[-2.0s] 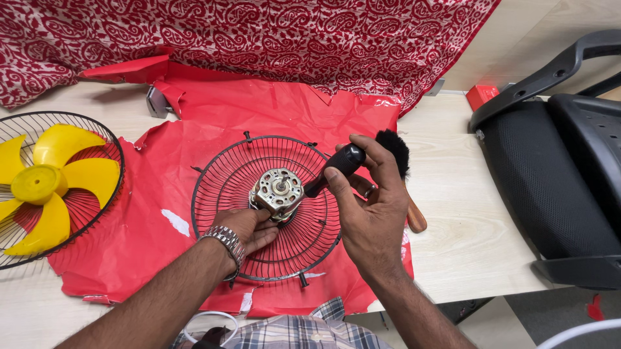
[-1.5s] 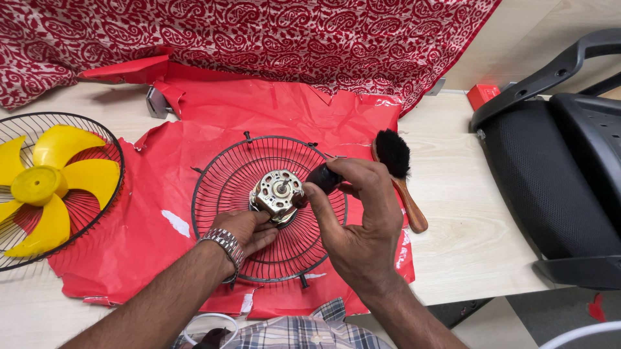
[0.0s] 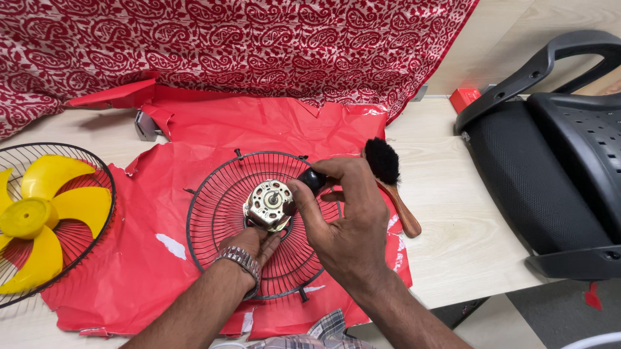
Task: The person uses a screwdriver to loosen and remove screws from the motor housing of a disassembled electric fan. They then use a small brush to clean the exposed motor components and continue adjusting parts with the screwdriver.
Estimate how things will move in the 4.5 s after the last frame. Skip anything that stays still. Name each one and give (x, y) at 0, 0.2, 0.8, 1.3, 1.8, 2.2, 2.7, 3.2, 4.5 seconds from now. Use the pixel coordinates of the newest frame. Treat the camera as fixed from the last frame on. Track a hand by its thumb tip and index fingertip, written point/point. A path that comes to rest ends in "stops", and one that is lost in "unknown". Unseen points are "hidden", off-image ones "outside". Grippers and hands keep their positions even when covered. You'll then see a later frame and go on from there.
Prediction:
screwdriver with dark handle: (304, 189) (301, 190) (302, 189) (298, 189) (296, 192) (292, 189) (298, 191) (291, 195) (268, 198)
right hand: (295, 185)/(316, 171) (296, 189)/(314, 168) (295, 186)/(308, 159) (292, 193)/(307, 166) (300, 187)/(308, 169) (289, 189)/(302, 174) (294, 196)/(313, 174) (298, 196)/(307, 175) (265, 207)/(270, 179)

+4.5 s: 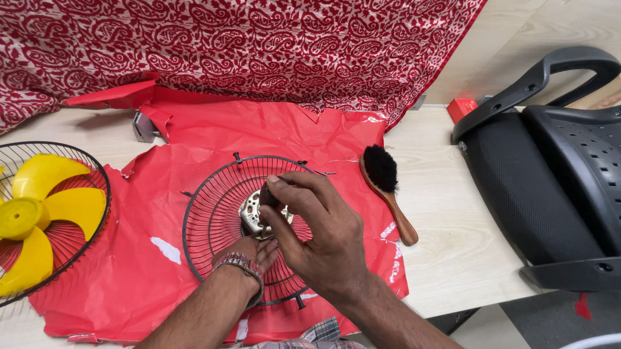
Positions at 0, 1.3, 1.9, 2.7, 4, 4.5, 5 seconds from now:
screwdriver with dark handle: (269, 202) (264, 203) (265, 206) (262, 212) (262, 213) (260, 219) (261, 213)
left hand: (257, 236)/(268, 230) (249, 233)/(255, 233) stops
right hand: (266, 210)/(272, 183) (263, 221)/(272, 192) (264, 212)/(269, 189) (264, 219)/(270, 195) (250, 230)/(264, 202) (267, 238)/(272, 217) (252, 224)/(269, 215)

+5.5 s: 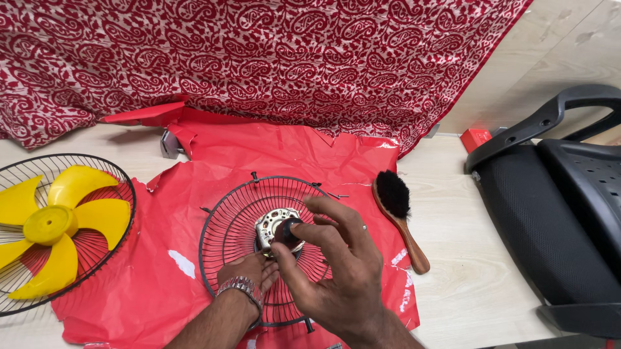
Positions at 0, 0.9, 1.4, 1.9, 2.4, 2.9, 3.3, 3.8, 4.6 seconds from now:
right hand: (281, 247)/(301, 231) (280, 249)/(288, 236) (281, 242)/(305, 229) (288, 247)/(305, 235) (283, 240)/(294, 229) (294, 252)/(288, 227) (286, 255)/(299, 236) (285, 248)/(296, 236) (280, 247)/(291, 232)

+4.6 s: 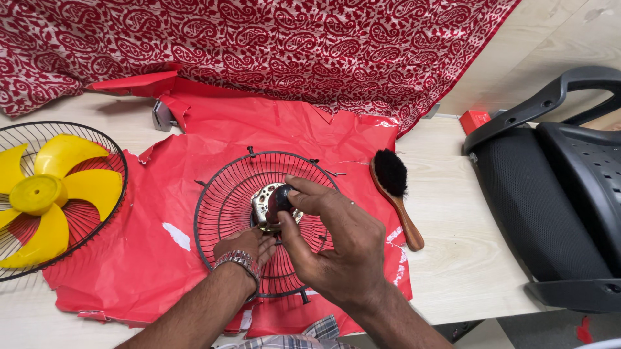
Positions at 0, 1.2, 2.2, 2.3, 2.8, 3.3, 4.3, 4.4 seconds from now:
screwdriver with dark handle: (279, 203) (292, 200) (292, 203) (288, 202) (286, 204) (290, 204) (287, 203) (286, 210)
right hand: (281, 214)/(294, 198) (288, 214)/(297, 179) (277, 216)/(273, 185) (287, 224)/(283, 176) (282, 217)/(278, 174) (275, 218)/(274, 179) (270, 217)/(284, 165) (275, 227)/(270, 176)

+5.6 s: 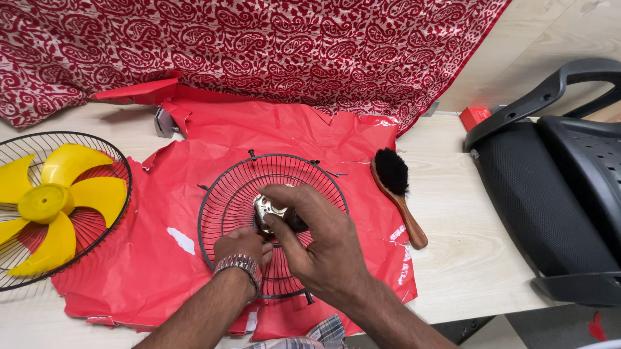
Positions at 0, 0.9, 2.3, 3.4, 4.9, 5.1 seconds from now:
screwdriver with dark handle: (293, 219) (278, 198) (285, 208) (288, 204) (273, 184) (274, 186)
left hand: (255, 231)/(257, 225) (281, 215)/(253, 163) (283, 221)/(274, 193) (286, 217)/(279, 175) (271, 203)/(244, 172) (270, 203)/(259, 181)
right hand: (267, 221)/(264, 190) (266, 209)/(266, 165) (267, 219)/(291, 190) (280, 213)/(280, 171) (260, 192)/(264, 157) (264, 205)/(271, 165)

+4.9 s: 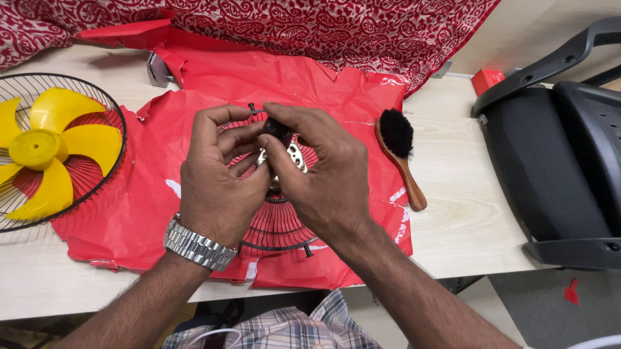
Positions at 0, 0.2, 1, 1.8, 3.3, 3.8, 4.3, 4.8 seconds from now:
screwdriver with dark handle: (277, 134) (278, 136) (282, 149) (291, 149) (280, 155) (283, 161) (293, 163) (293, 158)
left hand: (273, 155)/(246, 121) (273, 155)/(262, 131) (286, 165)/(265, 128) (289, 167)/(272, 120) (285, 173)/(264, 136) (286, 176)/(269, 139) (294, 179)/(268, 141) (293, 181)/(272, 127)
right hand: (263, 141)/(268, 102) (267, 155)/(276, 110) (268, 157)/(281, 127) (282, 153)/(283, 123) (269, 169)/(283, 138) (270, 176)/(288, 142) (281, 182)/(299, 136) (286, 190)/(303, 126)

